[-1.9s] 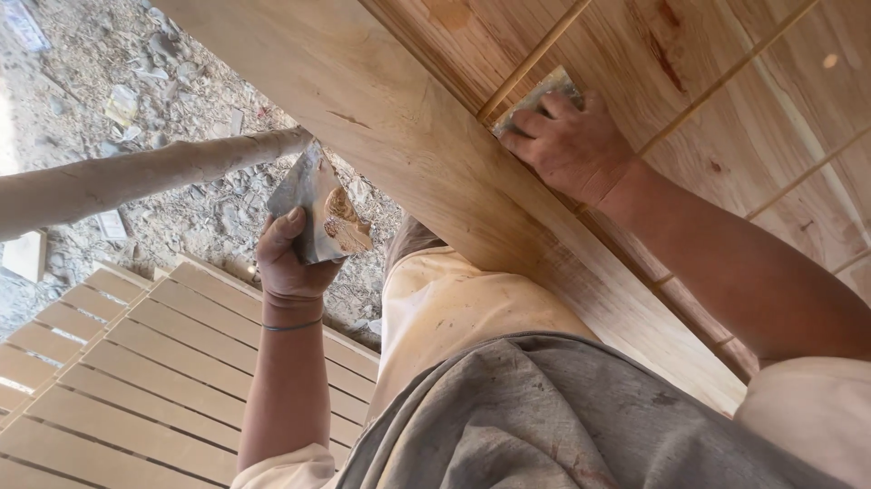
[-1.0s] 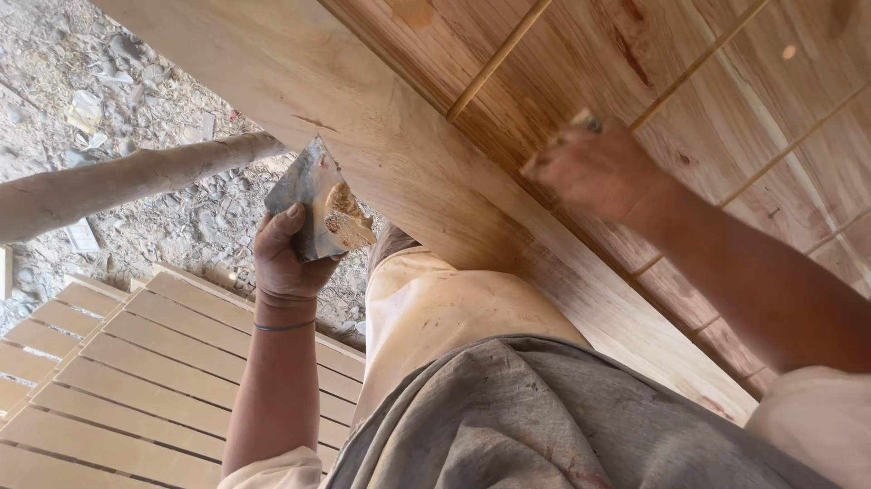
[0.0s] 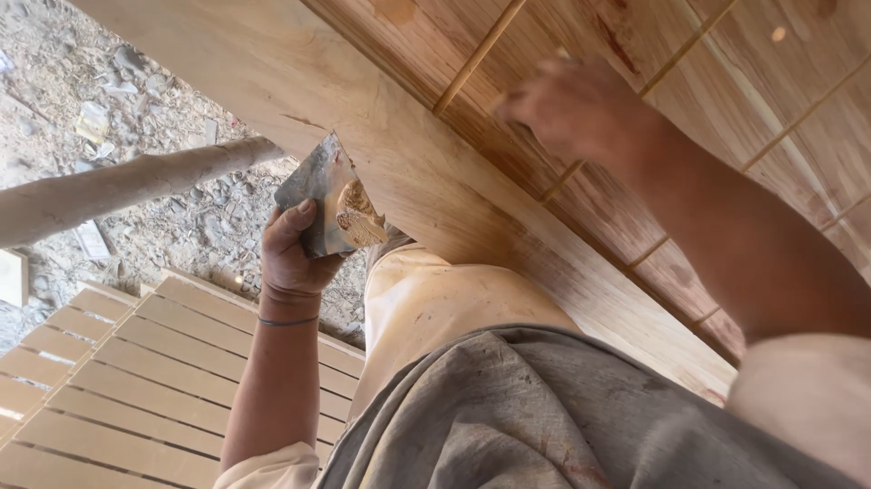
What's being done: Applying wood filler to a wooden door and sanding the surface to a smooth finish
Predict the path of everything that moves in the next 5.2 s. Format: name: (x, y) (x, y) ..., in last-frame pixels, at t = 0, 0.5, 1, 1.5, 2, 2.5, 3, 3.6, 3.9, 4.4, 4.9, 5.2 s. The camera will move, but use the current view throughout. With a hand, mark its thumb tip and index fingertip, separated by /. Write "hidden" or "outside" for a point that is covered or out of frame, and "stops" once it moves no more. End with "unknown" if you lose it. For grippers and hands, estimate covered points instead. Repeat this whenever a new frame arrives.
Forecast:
metal scraper with a lump of wood filler: (331, 200) (338, 210) (392, 217) (389, 230) (426, 218) (428, 227) (439, 229) (461, 226) (465, 230) (595, 214) (281, 186) (131, 112)
small metal putty scraper: (533, 84) (584, 171) (565, 143) (604, 187) (618, 210) (619, 213) (662, 235) (650, 242) (656, 250) (679, 264) (512, 161) (347, 122)
left hand: (315, 207)/(331, 176) (320, 213)/(337, 174) (372, 221)/(391, 186) (370, 235)/(390, 196) (412, 225)/(424, 185) (409, 231)/(434, 196) (421, 230)/(448, 192) (444, 227)/(469, 195) (448, 229)/(474, 198) (599, 224)/(607, 166) (233, 180)/(270, 161) (54, 78)/(120, 92)
right hand: (543, 116)/(496, 113) (565, 193)/(566, 203) (553, 171)/(534, 168) (596, 210)/(575, 213) (605, 240)/(599, 242) (605, 240)/(608, 247) (652, 254)/(640, 268) (639, 267)/(630, 272) (650, 277)/(631, 272) (669, 296)/(659, 279) (498, 184)/(475, 175) (317, 159)/(320, 163)

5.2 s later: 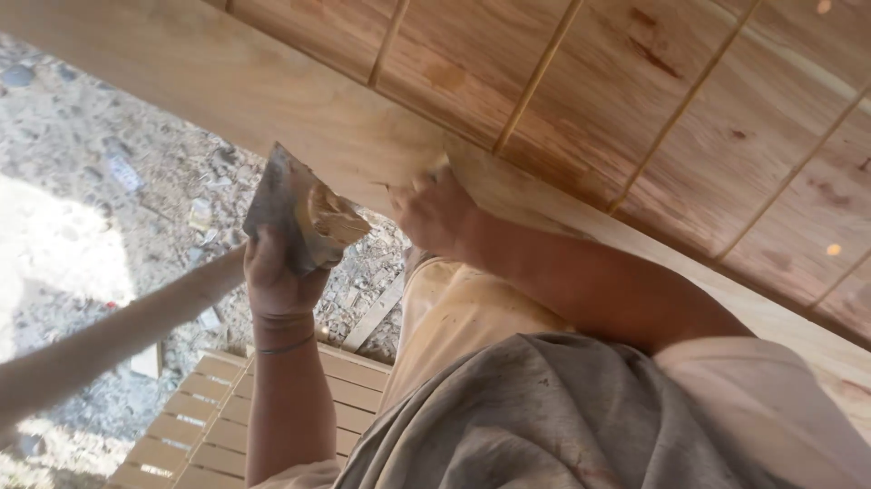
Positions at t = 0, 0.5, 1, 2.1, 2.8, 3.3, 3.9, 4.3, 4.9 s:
metal scraper with a lump of wood filler: (301, 212) (405, 113) (282, 60) (278, 76) (341, 67) (359, 101) (388, 67) (531, 142) (646, 202)
small metal putty scraper: (426, 178) (481, 134) (524, 162) (520, 142) (403, 62) (414, 118) (716, 321) (841, 330) (804, 326)
left hand: (256, 200)/(293, 200) (409, 104)/(423, 93) (264, 62)/(294, 33) (260, 76)/(287, 55) (329, 66)/(354, 63) (345, 96)/(366, 74) (365, 69)/(401, 34) (520, 145)/(536, 114) (639, 206)/(650, 175)
right hand: (406, 214)/(408, 216) (478, 170)/(452, 155) (537, 172)/(518, 155) (529, 139)/(511, 138) (417, 103)/(390, 85) (435, 150)/(394, 135) (724, 336)/(714, 312) (863, 345)/(832, 315) (850, 349)/(777, 308)

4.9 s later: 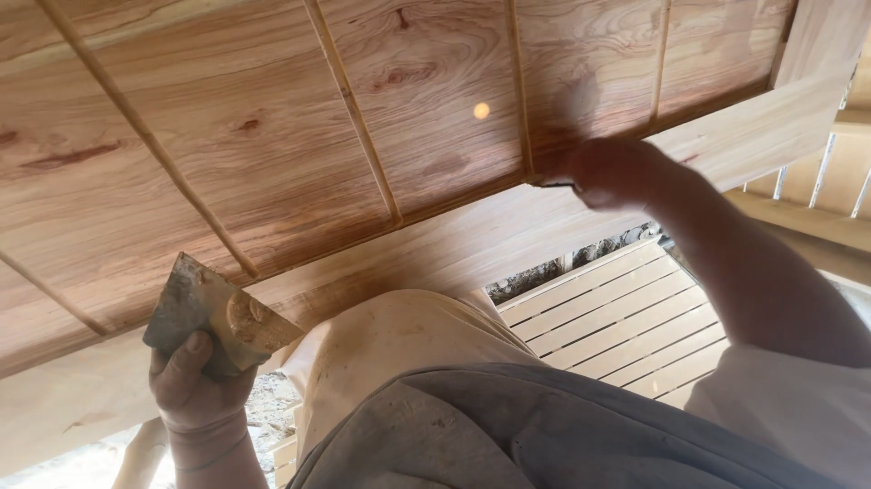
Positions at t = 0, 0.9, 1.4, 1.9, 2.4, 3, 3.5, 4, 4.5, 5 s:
metal scraper with a lump of wood filler: (215, 318) (182, 289) (177, 262) (188, 276) (282, 241) (601, 182) (663, 195) (663, 213) (852, 151) outside
small metal putty scraper: (558, 183) (561, 177) (440, 241) (440, 241) (664, 182) (818, 101) (742, 192) (718, 264) outside outside
left hand: (202, 340)/(193, 290) (167, 311)/(175, 261) (161, 274)/(163, 244) (180, 296)/(187, 241) (263, 254)/(272, 208) (589, 193)/(611, 175) (678, 186)/(667, 141) (667, 215)/(658, 175) (852, 155)/(854, 136) outside
right hand: (604, 181)/(531, 178) (574, 180)/(543, 176) (444, 267)/(413, 253) (440, 274)/(411, 254) (680, 213)/(647, 170) (826, 125)/(815, 98) (703, 239)/(692, 227) (723, 274)/(694, 256) outside outside

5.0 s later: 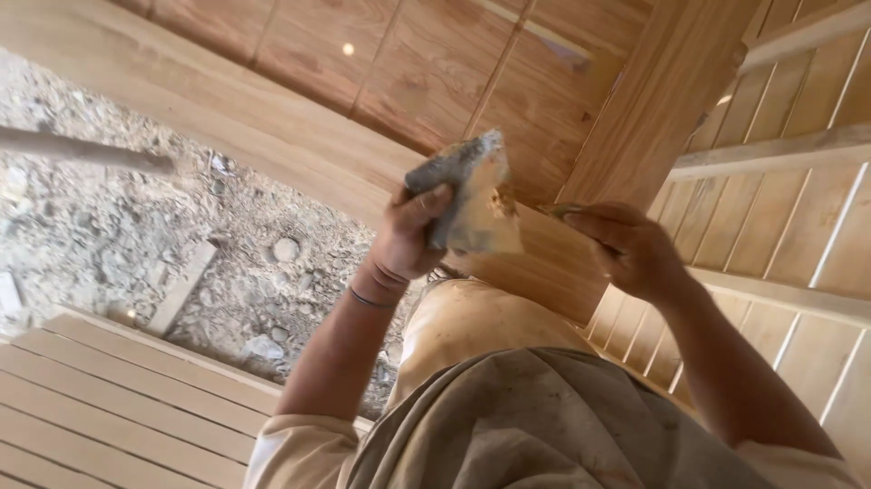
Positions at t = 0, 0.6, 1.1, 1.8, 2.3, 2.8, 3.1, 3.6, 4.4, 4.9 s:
metal scraper with a lump of wood filler: (470, 194) (470, 216) (455, 222) (434, 419) (497, 396) (497, 368) (502, 358) (518, 323) (533, 256) (504, 333)
small metal putty scraper: (569, 213) (525, 214) (556, 231) (519, 182) (507, 179) (515, 185) (517, 189) (540, 185) (529, 197) (522, 176)
left hand: (450, 192)/(469, 182) (459, 210)/(463, 207) (446, 226)/(432, 209) (437, 436)/(432, 423) (500, 414)/(498, 417) (500, 385)/(502, 384) (503, 374)/(504, 376) (513, 338)/(508, 339) (524, 263)/(515, 249) (504, 345)/(500, 341)
right hand: (590, 235)/(569, 217) (566, 221)/(524, 215) (578, 213)/(543, 241) (549, 183)/(542, 202) (541, 183)/(538, 187) (548, 189)/(541, 196) (544, 194)/(542, 200) (553, 175)/(547, 187) (551, 167)/(549, 212) (548, 179)/(547, 188)

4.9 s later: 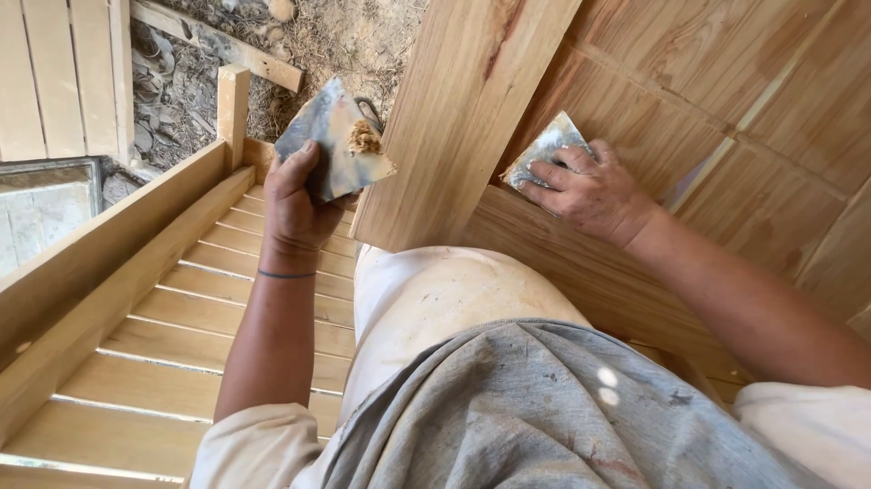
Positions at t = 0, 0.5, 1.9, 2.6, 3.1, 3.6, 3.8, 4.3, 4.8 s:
metal scraper with a lump of wood filler: (335, 143) (338, 158) (344, 162) (391, 161) (429, 166) (472, 177) (450, 153) (424, 148) (362, 151)
small metal putty scraper: (550, 153) (537, 154) (552, 135) (541, 145) (610, 191) (486, 180) (449, 209) (511, 176) (532, 119)
left hand: (317, 144)/(322, 137) (319, 160)/(318, 157) (327, 163)/(339, 151) (368, 161)/(382, 162) (419, 156)/(424, 142) (470, 161)/(463, 113) (450, 139)/(439, 110) (415, 133)/(428, 141) (363, 152)/(361, 116)
right hand: (544, 187)/(531, 186) (530, 198)/(524, 196) (548, 200)/(531, 178) (514, 198)/(515, 195) (614, 200)/(600, 183) (505, 208)/(471, 187) (466, 221)/(429, 222) (505, 207)/(514, 199) (520, 155)/(520, 151)

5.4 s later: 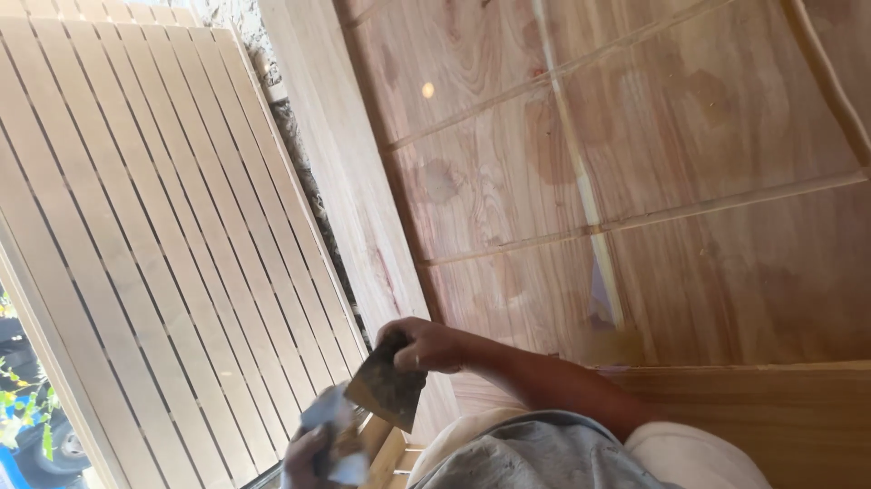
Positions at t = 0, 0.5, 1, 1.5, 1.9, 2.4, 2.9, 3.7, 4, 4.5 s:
metal scraper with a lump of wood filler: (336, 432) (316, 387) (336, 372) (341, 377) (331, 401) (333, 413) (350, 388) (391, 357) (387, 363) (387, 366)
small metal putty scraper: (386, 384) (415, 367) (420, 405) (435, 432) (433, 406) (474, 360) (629, 371) (570, 337) (527, 319) (522, 337)
left hand: (325, 432)/(343, 392) (300, 397)/(308, 359) (316, 378)/(329, 351) (322, 388)/(328, 356) (312, 410)/(325, 372) (310, 427)/(315, 386) (337, 398)/(349, 361) (375, 363)/(395, 326) (371, 369)/(389, 335) (383, 383)/(376, 369)
right hand: (403, 364)/(381, 359) (426, 360)/(400, 351) (442, 402)/(405, 409) (456, 436)/(422, 453) (444, 408)/(414, 412) (479, 353)/(463, 339) (637, 386)/(613, 359) (596, 358)/(561, 333) (547, 336)/(524, 324) (535, 353)/(513, 337)

